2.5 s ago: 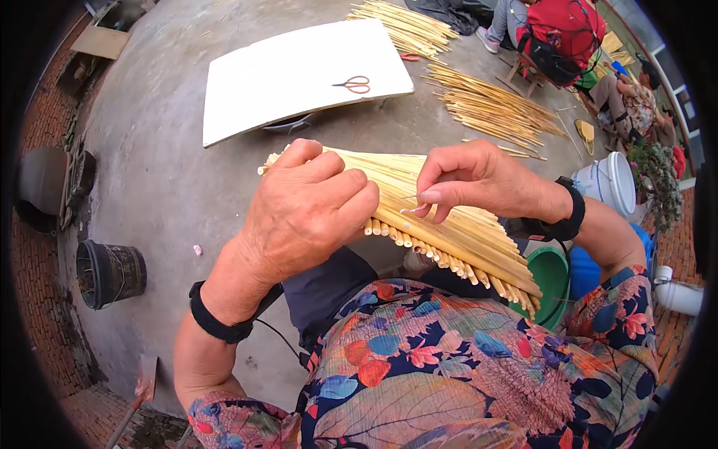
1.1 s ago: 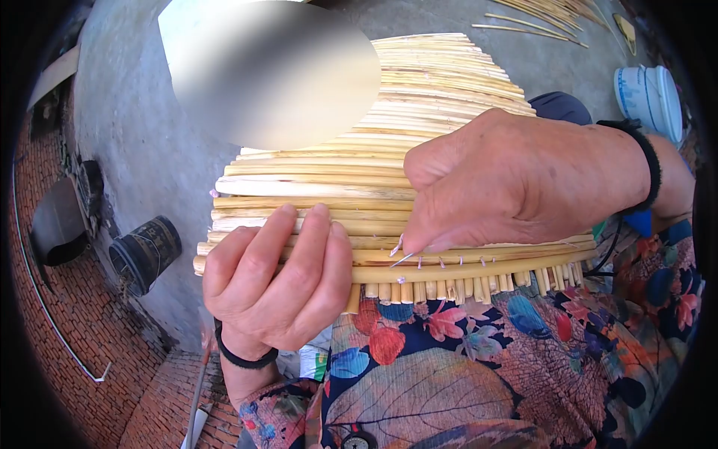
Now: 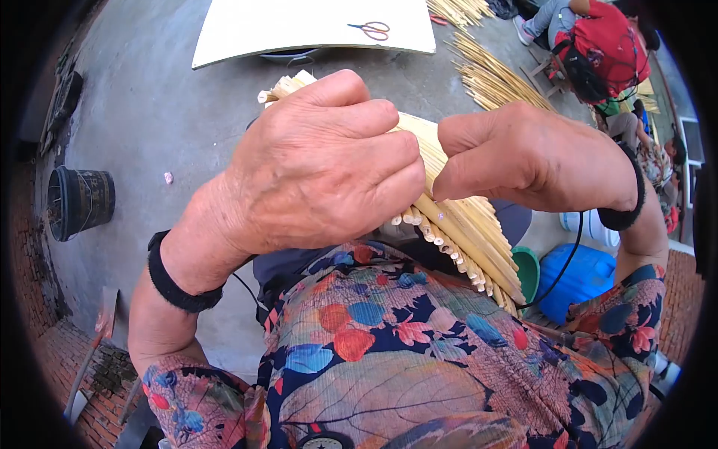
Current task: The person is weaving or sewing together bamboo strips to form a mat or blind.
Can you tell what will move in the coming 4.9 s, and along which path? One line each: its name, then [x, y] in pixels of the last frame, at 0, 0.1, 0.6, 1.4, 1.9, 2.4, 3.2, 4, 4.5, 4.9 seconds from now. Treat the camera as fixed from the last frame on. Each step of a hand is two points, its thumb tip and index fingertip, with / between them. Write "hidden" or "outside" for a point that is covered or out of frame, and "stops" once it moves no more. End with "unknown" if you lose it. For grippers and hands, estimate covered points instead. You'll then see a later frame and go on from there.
bamboo stalk mat: [432, 185] [445, 194] [425, 190] [420, 200] [423, 181] [416, 192] [434, 187] [477, 195] [487, 139] [467, 84]
sewing needle with pink thread: hidden hidden hidden hidden hidden hidden [421, 179] [429, 194] [439, 122] [483, 65]
left hand: [372, 186]/[386, 162] [398, 159]/[400, 141] [404, 151]/[400, 132] [403, 152]/[389, 136] [416, 133]/[402, 123] [410, 143]/[396, 131] [412, 151]/[404, 127] [423, 147]/[409, 141] [443, 98]/[436, 57] [462, 47]/[457, 16]
right hand: [475, 195]/[451, 195] [473, 183]/[460, 178] [474, 158]/[449, 154] [457, 167]/[437, 157] [489, 138]/[475, 130] [486, 142]/[469, 137] [472, 156]/[464, 140] [475, 178]/[475, 157] [497, 90]/[483, 68] [553, 136]/[553, 95]

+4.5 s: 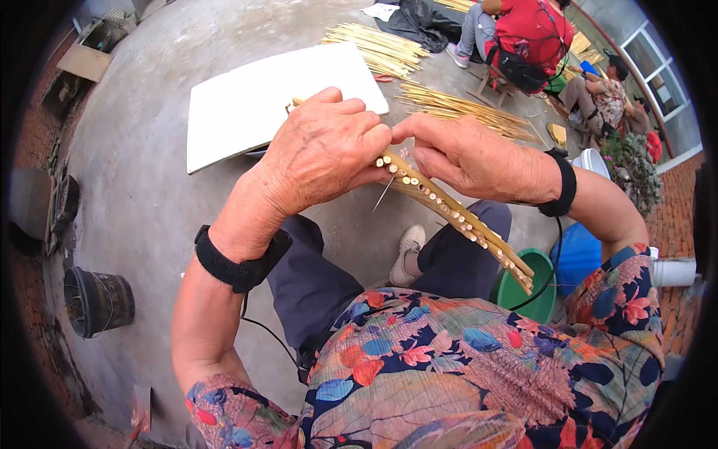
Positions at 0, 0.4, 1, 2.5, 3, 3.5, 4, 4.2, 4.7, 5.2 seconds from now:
bamboo stalk mat: [424, 191] [399, 152] [428, 154] [449, 222] [442, 221] [427, 201] [419, 210] [419, 206] [386, 209] [389, 212]
sewing needle with pink thread: [384, 194] [404, 135] [419, 135] [439, 243] [439, 243] [436, 236] [444, 241] [444, 238] [450, 241] [459, 241]
left hand: [384, 172]/[367, 146] [389, 122]/[377, 99] [400, 124]/[386, 102] [409, 245]/[412, 236] [403, 245]/[406, 240] [408, 232]/[409, 226] [404, 247]/[406, 237] [407, 247]/[405, 236] [409, 260]/[413, 243] [427, 252]/[425, 244]
right hand: [418, 152]/[404, 139] [479, 162]/[469, 128] [435, 120]/[435, 103] [444, 180]/[453, 196] [449, 175]/[439, 179] [446, 232]/[436, 228] [432, 215]/[430, 230] [426, 208]/[424, 227] [430, 211]/[431, 230] [453, 227]/[443, 226]

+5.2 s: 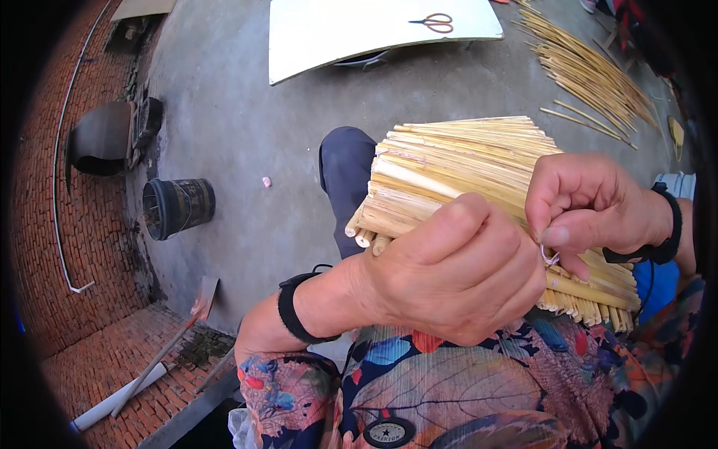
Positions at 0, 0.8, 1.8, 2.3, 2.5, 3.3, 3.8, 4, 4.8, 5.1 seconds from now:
bamboo stalk mat: [477, 185] [548, 126] [536, 101] [546, 64] [545, 75] [584, 95] [546, 80] [545, 79] [554, 83] [553, 81]
sewing needle with pink thread: [550, 260] [568, 126] [549, 41] [560, 106] [564, 94] [574, 52] [578, 28] [560, 28] stops
left hand: [507, 256]/[508, 248] [539, 85]/[523, 50] [517, 30]/[491, 4] [528, 25]/outside [530, 16]/outside outside [496, 6]/outside [500, 5]/outside [519, 15]/outside [516, 14]/outside
right hand: [549, 241]/[540, 230] [601, 207]/[610, 187] [562, 92]/[574, 95] [569, 162]/[580, 162] [586, 117]/[602, 107] [602, 14]/[566, 6] [591, 55]/[599, 48] [581, 55]/[595, 49] [577, 62]/[581, 45] [578, 62]/[580, 43]

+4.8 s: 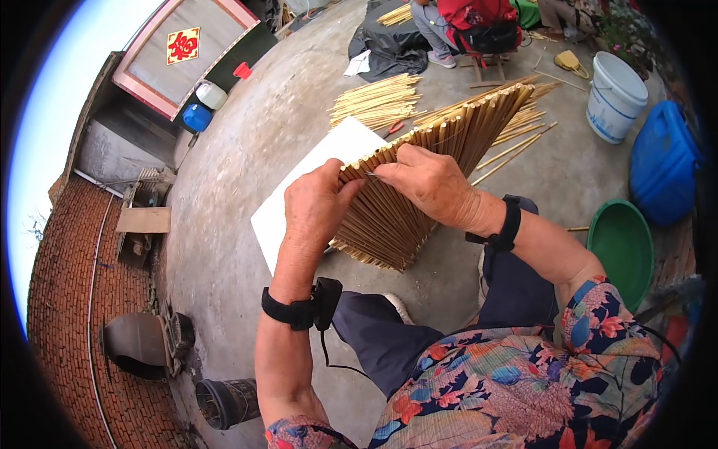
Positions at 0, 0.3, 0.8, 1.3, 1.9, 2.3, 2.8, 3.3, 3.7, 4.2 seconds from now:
bamboo stalk mat: [404, 196] [404, 195] [402, 195] [404, 193] [440, 185] [461, 182] [473, 233] [469, 233] [466, 237] [463, 236]
sewing needle with pink thread: [371, 174] [371, 173] [371, 173] [373, 173] [411, 205] [436, 227] [475, 302] [484, 301] [480, 303] hidden
left hand: [361, 181]/[338, 181] [360, 181]/[338, 180] [357, 181]/[339, 173] [362, 181]/[343, 172] [400, 209]/[380, 208] [416, 227]/[406, 222] [435, 285]/[431, 272] [443, 285]/[437, 275] stops
right hand: [394, 180]/[388, 171] [394, 179]/[387, 169] [391, 176]/[381, 166] [394, 178]/[392, 173] [421, 207]/[422, 204] [446, 227]/[440, 229] [484, 308]/[467, 314] [498, 312]/[482, 312] [495, 316]/[479, 310] [484, 311]/[471, 315]

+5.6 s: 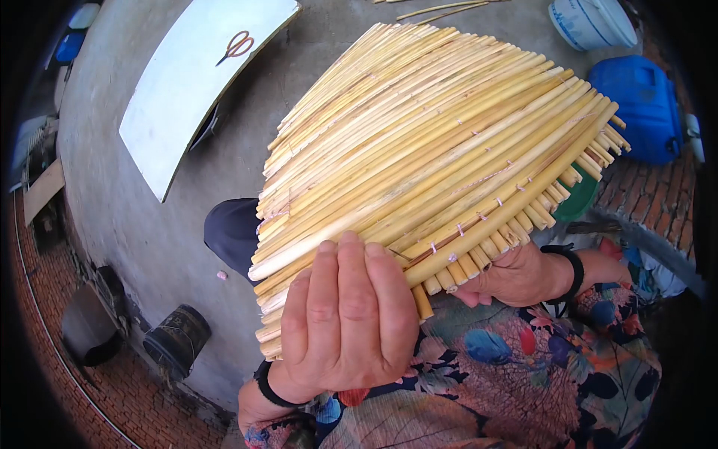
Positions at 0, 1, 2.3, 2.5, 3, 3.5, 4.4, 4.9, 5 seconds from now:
bamboo stalk mat: [417, 146] [420, 135] [436, 102] [412, 115] [334, 191] [327, 207] [357, 161] [357, 172] [343, 171]
sewing needle with pink thread: [397, 254] [405, 224] [384, 142] [384, 142] [313, 265] hidden hidden hidden hidden
left hand: [384, 264]/[366, 244] [397, 254]/[379, 228] [382, 208]/[376, 183] [339, 229]/[335, 214] [303, 309]/[291, 301] [263, 309]/[247, 303] [182, 326]/[187, 289] [234, 317]/[227, 271] [228, 343]/[209, 288]
right hand: [454, 279]/[428, 271] [448, 249]/[428, 268] [514, 238]/[472, 241] [541, 396]/[551, 341] [294, 302]/[335, 303] [98, 174]/[145, 173] [469, 111]/[474, 94] [495, 160]/[486, 164] [509, 156]/[496, 159]

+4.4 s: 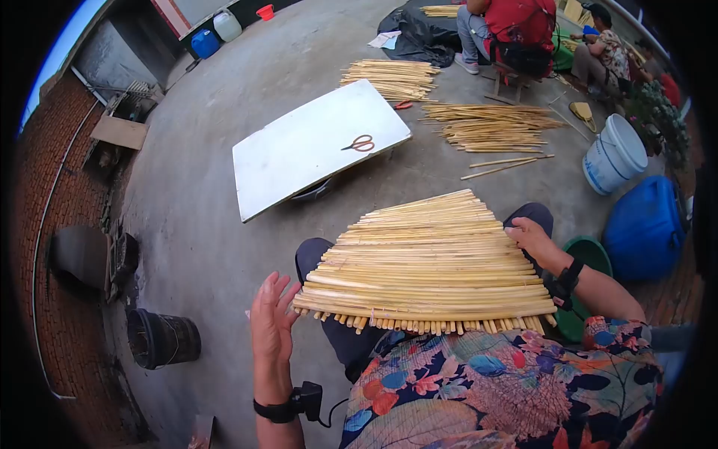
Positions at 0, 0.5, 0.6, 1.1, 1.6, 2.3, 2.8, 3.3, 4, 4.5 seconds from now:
bamboo stalk mat: [421, 258] [426, 255] [420, 247] [322, 149] [300, 173] [304, 191] stops
scissors with reddish-brown handles: [360, 144] [360, 144] [360, 144] [360, 144] [360, 144] [360, 144] [358, 158] [376, 146] [307, 246] [302, 250]
left hand: [263, 280]/[270, 269] [319, 293]/[321, 268] [310, 300]/[308, 265] [224, 235]/[223, 209] [241, 234]/[248, 228] [270, 271]/[286, 265] [302, 253]/[305, 247] [298, 254]/[303, 255] [292, 258]/[297, 258] [293, 259]/[299, 258]
right hand: [507, 224]/[512, 217] [519, 258]/[513, 263] [528, 250]/[520, 255] [416, 128]/[409, 129] [350, 160]/[352, 158] [366, 153]/[358, 148] [371, 159]/[357, 151] [384, 152]/[379, 140] [303, 248]/[312, 254] [299, 257]/[305, 260]

